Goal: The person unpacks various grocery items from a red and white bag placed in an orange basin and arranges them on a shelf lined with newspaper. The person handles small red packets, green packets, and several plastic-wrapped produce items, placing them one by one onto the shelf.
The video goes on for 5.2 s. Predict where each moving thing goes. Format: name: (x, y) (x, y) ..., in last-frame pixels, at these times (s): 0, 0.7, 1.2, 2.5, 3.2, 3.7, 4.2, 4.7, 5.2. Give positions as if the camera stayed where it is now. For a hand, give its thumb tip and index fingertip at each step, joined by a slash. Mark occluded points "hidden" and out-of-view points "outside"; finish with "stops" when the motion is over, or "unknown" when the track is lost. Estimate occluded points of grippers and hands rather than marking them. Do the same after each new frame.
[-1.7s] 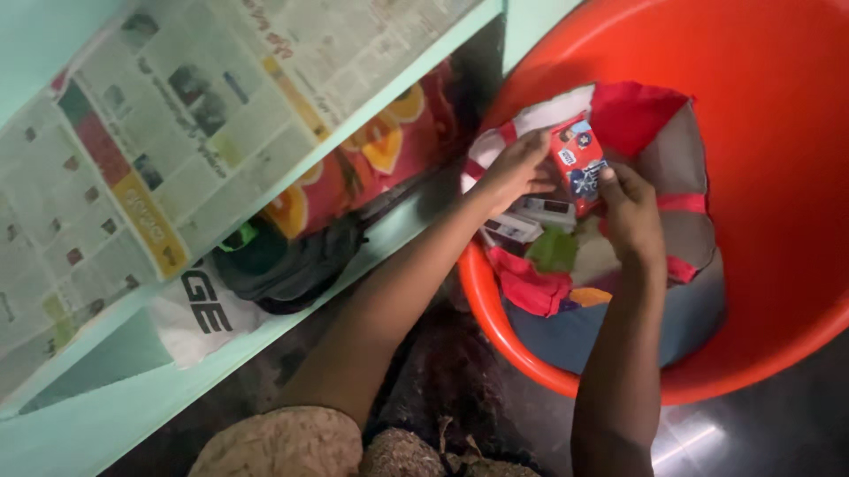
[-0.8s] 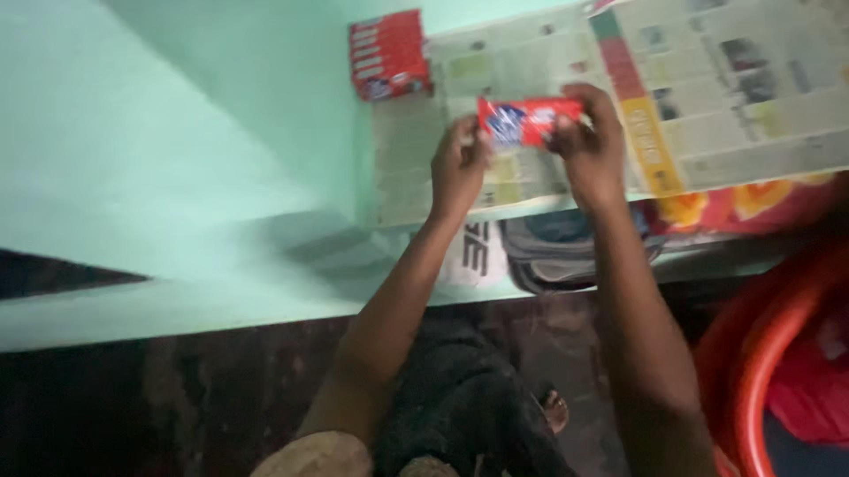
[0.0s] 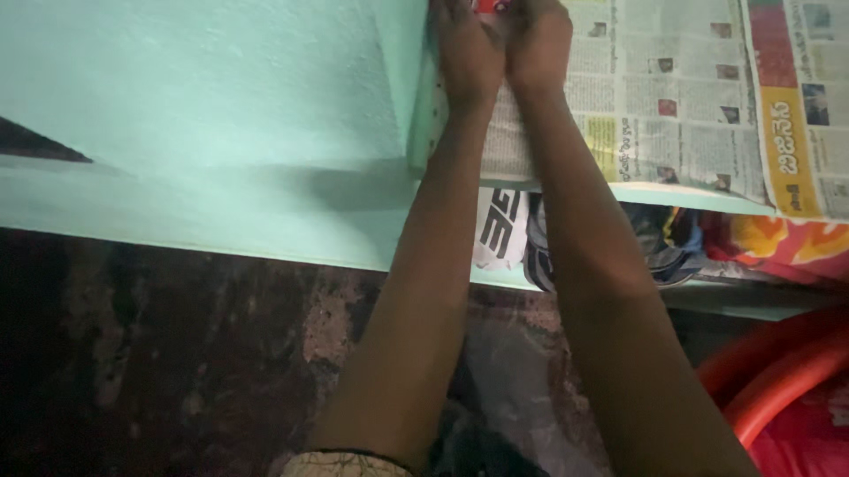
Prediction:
red Surf Excel packet: (490, 5) (474, 14) (480, 77) (480, 77) (480, 77) (480, 77) (480, 77) hidden hidden
red Surf Excel packet: hidden hidden hidden hidden outside outside (548, 201) (443, 86) (425, 95)
left hand: (485, 25)/outside (467, 43)/(440, 9) (462, 75)/(450, 47) outside outside outside (511, 192)/(530, 165) (425, 120)/(401, 73) (407, 124)/(386, 85)
right hand: (504, 17)/(512, 5) (508, 22)/(515, 21) (539, 83)/(538, 58) outside outside outside (560, 217)/(576, 192) (463, 86)/(476, 72) (461, 98)/(471, 89)

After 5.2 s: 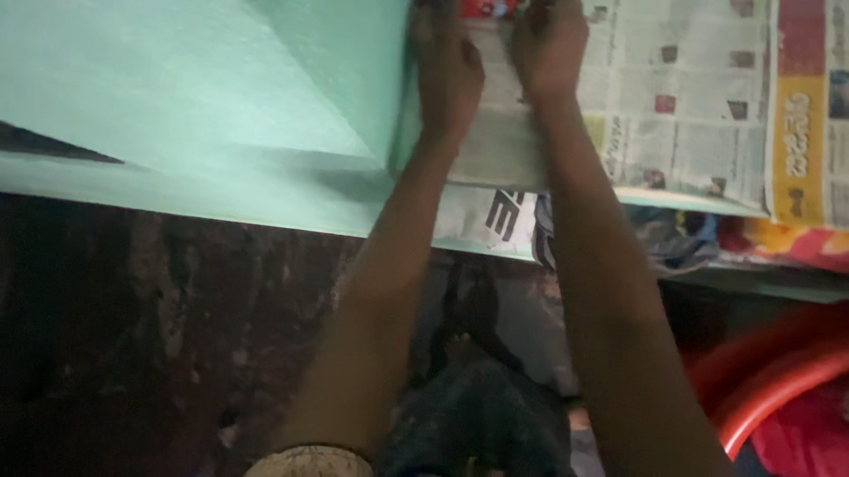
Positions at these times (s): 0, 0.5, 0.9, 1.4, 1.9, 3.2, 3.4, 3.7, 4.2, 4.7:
red Surf Excel packet: hidden hidden hidden hidden outside hidden hidden hidden hidden (625, 84)
left hand: (465, 43)/outside (679, 208)/(710, 202) outside outside outside (464, 93)/(457, 81) (465, 100)/(460, 85) (467, 111)/(463, 75) (464, 92)/(460, 71) (628, 198)/(663, 191)
right hand: (528, 12)/(540, 0) (746, 336)/(764, 315) outside outside outside unknown

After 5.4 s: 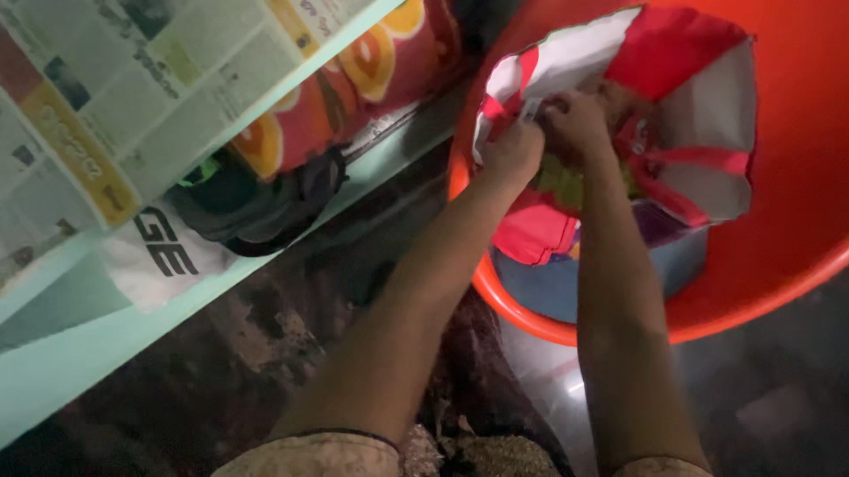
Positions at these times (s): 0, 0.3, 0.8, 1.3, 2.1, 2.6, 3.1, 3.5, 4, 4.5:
red Surf Excel packet: hidden hidden (548, 176) outside outside outside outside outside outside hidden
left hand: (529, 145)/(528, 144) (532, 146)/(530, 143) (527, 192)/(539, 167) (166, 315)/(174, 276) outside outside outside outside (238, 339)/(237, 330) (583, 186)/(578, 171)
right hand: (547, 110)/(554, 101) (540, 120)/(554, 101) (629, 183)/(614, 173) (171, 322)/(175, 290) outside outside outside outside (418, 253)/(409, 249) (574, 227)/(576, 200)

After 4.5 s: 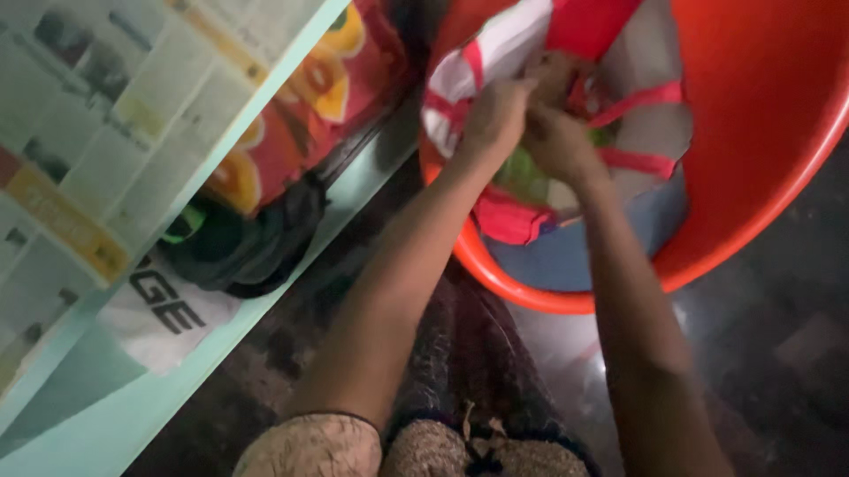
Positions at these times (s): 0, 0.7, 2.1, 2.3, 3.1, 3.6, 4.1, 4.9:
red Surf Excel packet: (580, 93) (580, 93) hidden hidden hidden (579, 75) (558, 100) (196, 324)
left hand: (525, 88)/(520, 78) (497, 142)/(484, 77) outside outside (206, 257)/(194, 241) (558, 87)/(554, 42) (528, 110)/(506, 86) (55, 441)/outside
right hand: (525, 128)/(519, 101) (537, 108)/(537, 81) outside outside (469, 152)/(467, 116) (571, 84)/(581, 67) (590, 130)/(608, 93) (79, 440)/(51, 394)

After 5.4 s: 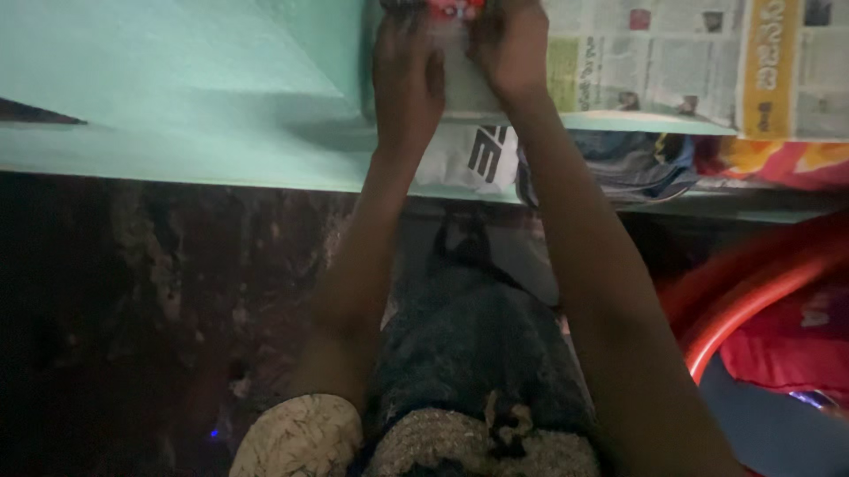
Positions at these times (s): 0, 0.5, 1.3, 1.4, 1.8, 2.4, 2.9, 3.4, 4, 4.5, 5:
red Surf Excel packet: (444, 8) hidden hidden hidden hidden hidden (321, 70) stops
bunch of green packets: outside outside outside outside outside outside outside (618, 227) hidden hidden hidden
left hand: (436, 53)/(422, 2) (408, 29)/(399, 16) outside outside outside outside outside (573, 249)/(568, 200) unknown

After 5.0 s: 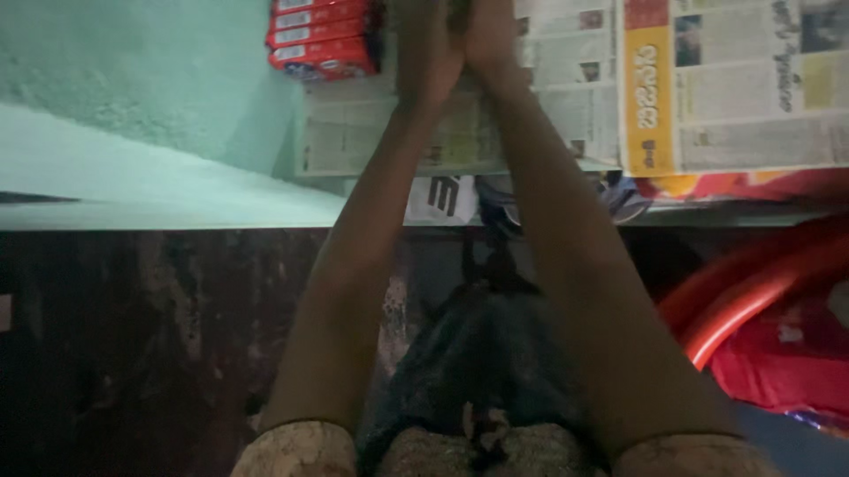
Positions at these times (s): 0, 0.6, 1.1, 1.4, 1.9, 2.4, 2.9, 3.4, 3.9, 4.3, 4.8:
green packet: outside outside outside outside outside outside (431, 147) (389, 111) (392, 119) (437, 95) (489, 318)
left hand: (451, 27)/outside outside outside outside outside (831, 338)/outside (409, 131)/(382, 92) (416, 138)/(407, 110) (427, 143)/(408, 106) (430, 85)/(433, 53) (676, 378)/(714, 371)
right hand: (467, 21)/(474, 0) outside outside outside outside outside (455, 154)/(475, 120) (445, 97)/(441, 94) (437, 130)/(440, 90) (481, 97)/(479, 53) (562, 355)/(582, 343)

